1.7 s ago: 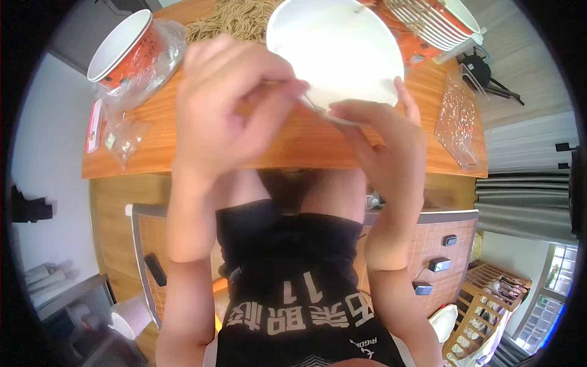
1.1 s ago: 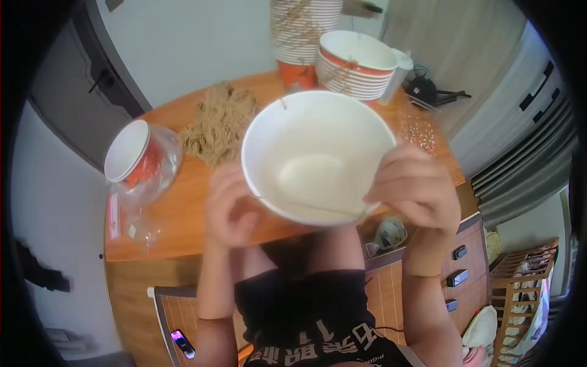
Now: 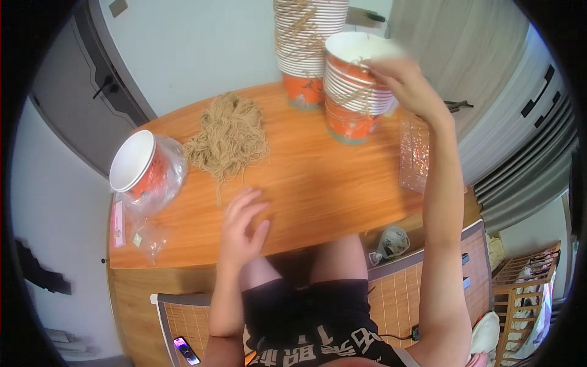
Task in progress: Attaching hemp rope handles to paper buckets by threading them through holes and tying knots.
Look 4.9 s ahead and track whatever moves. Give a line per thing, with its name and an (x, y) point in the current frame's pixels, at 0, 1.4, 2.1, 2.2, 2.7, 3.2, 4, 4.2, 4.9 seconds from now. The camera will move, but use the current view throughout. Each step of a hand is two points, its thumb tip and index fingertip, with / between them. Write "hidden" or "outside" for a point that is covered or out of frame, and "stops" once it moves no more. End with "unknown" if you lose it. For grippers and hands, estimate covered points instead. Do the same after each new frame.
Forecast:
orange paper bucket: (138, 165) (139, 155) (135, 165) (133, 166) (103, 150) (258, 157) (298, 165) (284, 178) (282, 186)
left hand: (266, 221)/(265, 206) (134, 177)/(134, 172) (143, 188)/(143, 180) (142, 188)/(142, 180) (70, 186)/(68, 174) (202, 204)/(201, 207) (252, 188)/(254, 184) (269, 163)/(265, 152) (272, 146)/(273, 136)
right hand: (378, 71)/(365, 64) (169, 179)/(149, 153) (137, 185)/(154, 140) (136, 188)/(154, 141) (141, 186)/(145, 144) (306, 117)/(277, 116) (309, 120)/(287, 128) (302, 130)/(283, 134) (301, 139)/(284, 144)

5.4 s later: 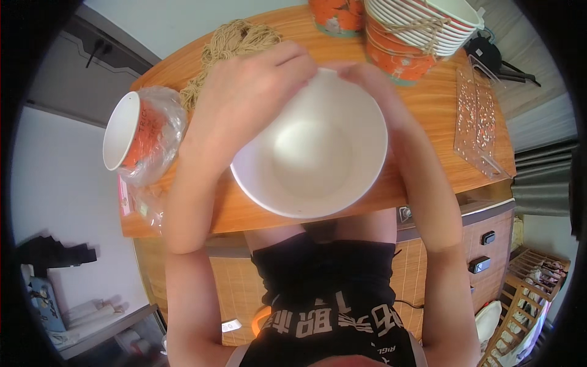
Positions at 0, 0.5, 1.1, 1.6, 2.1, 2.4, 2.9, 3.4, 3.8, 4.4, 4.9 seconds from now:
orange paper bucket: (309, 143) (310, 141) (321, 154) (326, 155) (301, 154) (301, 154) (317, 149) (353, 126) (334, 120) stops
hemp rope strand: hidden hidden hidden hidden hidden hidden (238, 100) (196, 83) (152, 129) (344, 237) (322, 253)
left hand: (295, 85)/(298, 76) (299, 80)/(301, 73) (303, 78)/(306, 69) (306, 85)/(302, 73) (158, 66)/(162, 65) (200, 72)/(198, 69) (251, 96)/(246, 86) (185, 66)/(193, 62) (140, 113)/(147, 107) (333, 259)/(329, 247) (308, 262)/(312, 258)
right hand: (332, 76)/(309, 84) (340, 71)/(317, 77) (326, 81)/(322, 74) (345, 78)/(341, 68) (518, 123)/(519, 120) (509, 133)/(514, 135) (363, 212)/(366, 183) (384, 184)/(371, 175) (325, 240)/(332, 240) (349, 232)/(349, 227) (312, 267)/(333, 249)

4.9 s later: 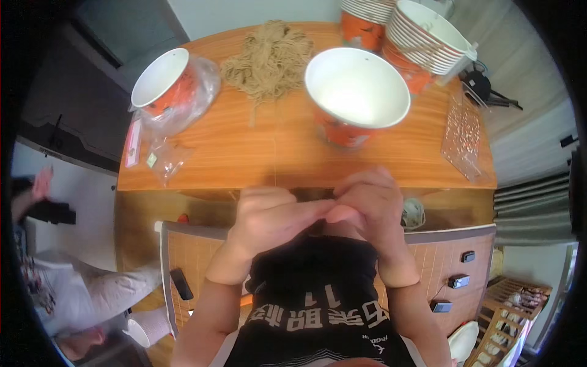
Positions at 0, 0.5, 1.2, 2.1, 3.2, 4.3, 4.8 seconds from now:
hemp rope strand: (332, 204) (295, 171) (318, 173) (333, 139) (344, 129) (340, 130) (338, 132)
left hand: (316, 216)/(323, 205) (293, 175)/(290, 164) (332, 203)/(325, 152) (338, 140)/(332, 139) (348, 129)/(341, 129) (333, 132)/(331, 130) (333, 136)/(332, 132)
right hand: (322, 216)/(342, 202) (321, 188)/(331, 156) (324, 186)/(325, 178) (393, 94)/(391, 90) (361, 118)/(352, 113) (346, 153)/(347, 145) (328, 162)/(321, 148)

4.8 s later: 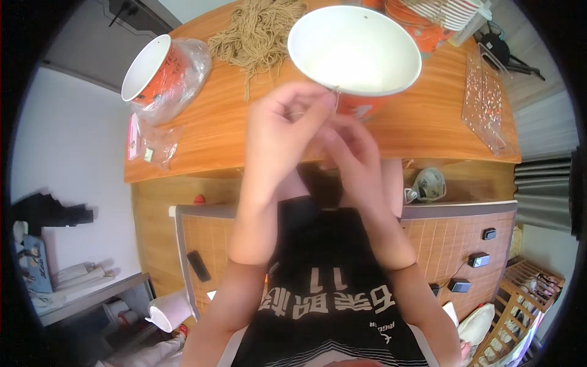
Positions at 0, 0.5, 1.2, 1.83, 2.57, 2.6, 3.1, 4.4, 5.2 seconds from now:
orange paper bucket: (354, 60) (352, 62) (351, 62) (353, 62) (349, 61) (349, 62) (349, 62) (329, 67) (324, 67)
hemp rope strand: (334, 97) (324, 99) (328, 100) (337, 106) (336, 105) (337, 106) (334, 105) (309, 102) (305, 104)
left hand: (327, 102)/(327, 98) (323, 105)/(320, 103) (323, 108)/(320, 105) (329, 115)/(326, 107) (327, 117)/(325, 105) (328, 117)/(325, 106) (320, 108)/(321, 99) (290, 99)/(285, 91) (291, 105)/(289, 98)
right hand: (325, 132)/(318, 117) (341, 106)/(319, 94) (334, 114)/(327, 99) (349, 130)/(355, 113) (346, 107)/(343, 98) (346, 108)/(344, 98) (350, 108)/(344, 100) (335, 109)/(333, 100) (324, 106)/(321, 101)

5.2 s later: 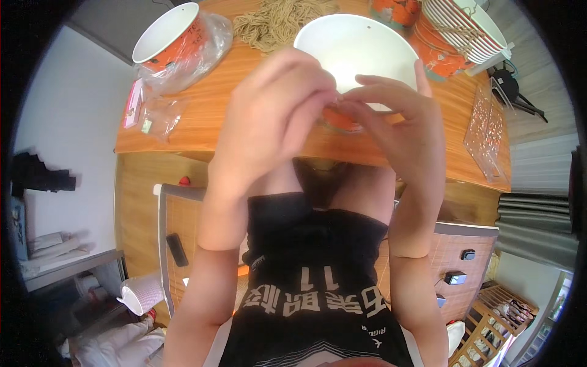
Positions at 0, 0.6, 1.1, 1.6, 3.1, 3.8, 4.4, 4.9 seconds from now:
orange paper bucket: (357, 69) (356, 68) (356, 65) (358, 67) (379, 67) (365, 85) (367, 80) (367, 80)
hemp rope strand: (336, 99) (328, 100) (322, 99) (332, 96) (324, 31) (317, 60) (308, 96) (314, 91)
left hand: (322, 96)/(323, 90) (328, 110)/(334, 80) (311, 99)/(309, 85) (322, 98)/(322, 89) outside (223, 99)/(258, 45) (309, 127)/(296, 110) (353, 179)/(350, 166)
right hand: (351, 106)/(349, 100) (350, 102)/(351, 87) (344, 104)/(343, 94) (343, 100)/(338, 92) (346, 119)/(325, 81) (324, 160)/(344, 127) (354, 126)/(349, 120) (380, 165)/(386, 147)

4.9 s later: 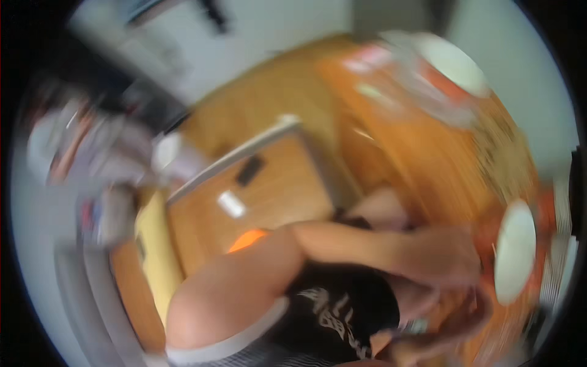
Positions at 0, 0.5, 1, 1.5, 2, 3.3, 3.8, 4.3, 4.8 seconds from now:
orange paper bucket: (506, 251) (506, 251) (506, 251) (506, 251) (507, 234) (506, 245) (506, 246) (513, 250) (512, 246)
left hand: (457, 288)/(464, 280) (472, 245)/(479, 246) (467, 258)/(475, 257) (466, 284)/(472, 280) (470, 230)/(474, 231) (477, 232)/(481, 230) (478, 237)/(483, 233) (475, 253)/(479, 251) (480, 250)/(484, 244)
right hand: (467, 294)/(479, 288) (482, 275)/(498, 261) (473, 271)/(483, 266) (476, 286)/(470, 295) (518, 270)/(518, 266) (496, 246)/(497, 236) (495, 249)/(497, 239) (494, 261)/(499, 258) (470, 265)/(481, 262)

